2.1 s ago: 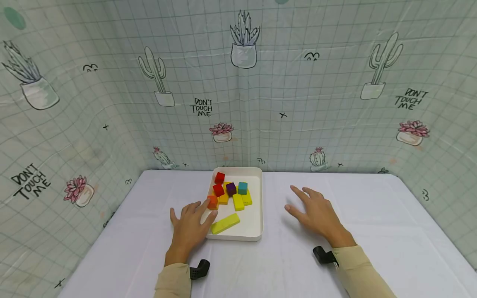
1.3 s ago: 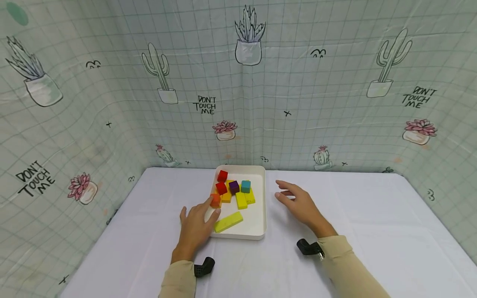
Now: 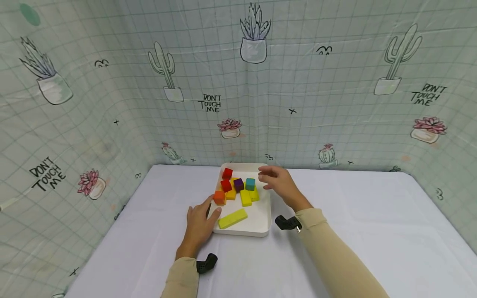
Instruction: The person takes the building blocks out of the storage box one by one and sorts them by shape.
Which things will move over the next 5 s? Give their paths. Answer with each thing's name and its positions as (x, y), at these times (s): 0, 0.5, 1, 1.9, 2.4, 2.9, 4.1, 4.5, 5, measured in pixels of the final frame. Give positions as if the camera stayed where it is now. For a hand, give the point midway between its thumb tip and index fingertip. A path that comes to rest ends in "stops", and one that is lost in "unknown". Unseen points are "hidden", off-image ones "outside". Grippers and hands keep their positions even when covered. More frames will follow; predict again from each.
teal cube block: (250, 184) (250, 184) (250, 184) (250, 184) (250, 184) (252, 180) (264, 179) (271, 180) (278, 180)
right hand: (260, 172) (255, 172) (255, 177) (252, 182) (252, 183) (253, 179) (266, 178) (272, 178) (279, 178)

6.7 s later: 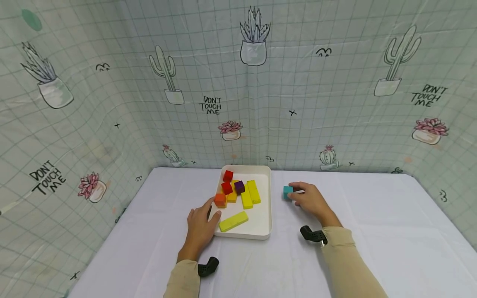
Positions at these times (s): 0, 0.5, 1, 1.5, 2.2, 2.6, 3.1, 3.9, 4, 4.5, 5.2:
right hand: (289, 188) (288, 189) (289, 189) (291, 189) (285, 180) (274, 180) (259, 179) (248, 181) (247, 181) (244, 181) (242, 185)

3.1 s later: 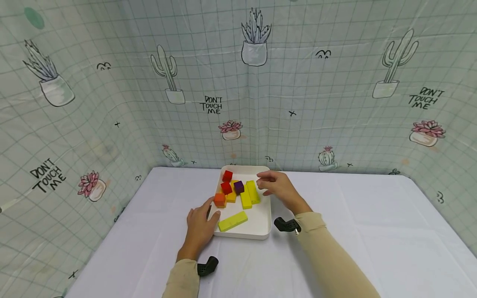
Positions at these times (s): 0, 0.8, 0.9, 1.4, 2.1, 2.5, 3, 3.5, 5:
purple cube block: (238, 187) (238, 187) (238, 187) (238, 187) (239, 187) (239, 187) (239, 188) (241, 187) (258, 183)
right hand: (259, 179) (248, 181) (247, 181) (244, 182) (242, 185) (242, 184) (242, 187) (244, 186) (261, 182)

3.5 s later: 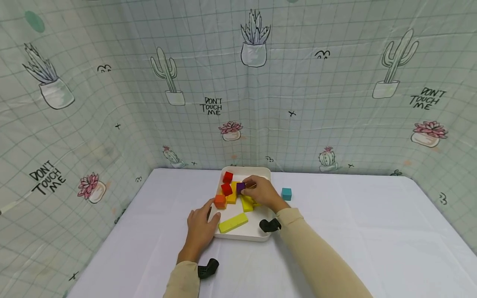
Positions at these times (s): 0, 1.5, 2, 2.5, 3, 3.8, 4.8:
purple cube block: (241, 188) (258, 184) (272, 187) (285, 188) (295, 188) (298, 191) (296, 193)
right hand: (244, 187) (261, 183) (276, 186) (287, 187) (297, 186) (301, 189) (300, 191)

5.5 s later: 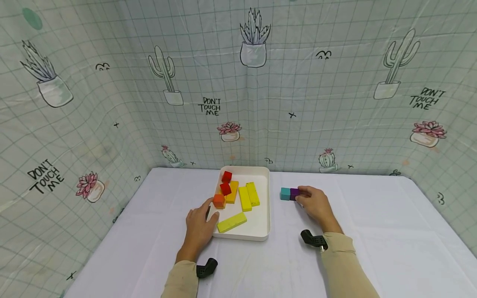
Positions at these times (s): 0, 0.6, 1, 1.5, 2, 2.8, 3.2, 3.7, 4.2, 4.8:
right hand: (299, 192) (301, 184) (295, 182) (285, 184) (277, 186) (263, 189) (254, 187) (242, 188) (234, 192) (226, 196)

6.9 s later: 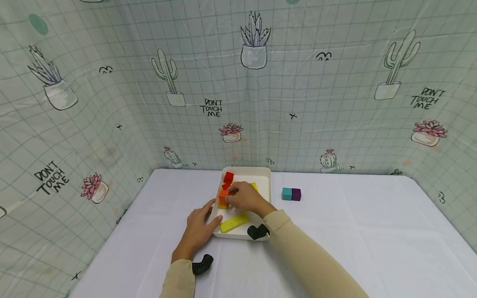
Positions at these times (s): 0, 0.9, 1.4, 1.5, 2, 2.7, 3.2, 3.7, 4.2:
orange cube block: (224, 197) (229, 194) (237, 188) (239, 188) (249, 188) (265, 190) (276, 187) (288, 186) (296, 185)
right hand: (229, 195) (234, 191) (241, 186) (243, 186) (253, 185) (269, 187) (280, 184) (292, 183) (301, 182)

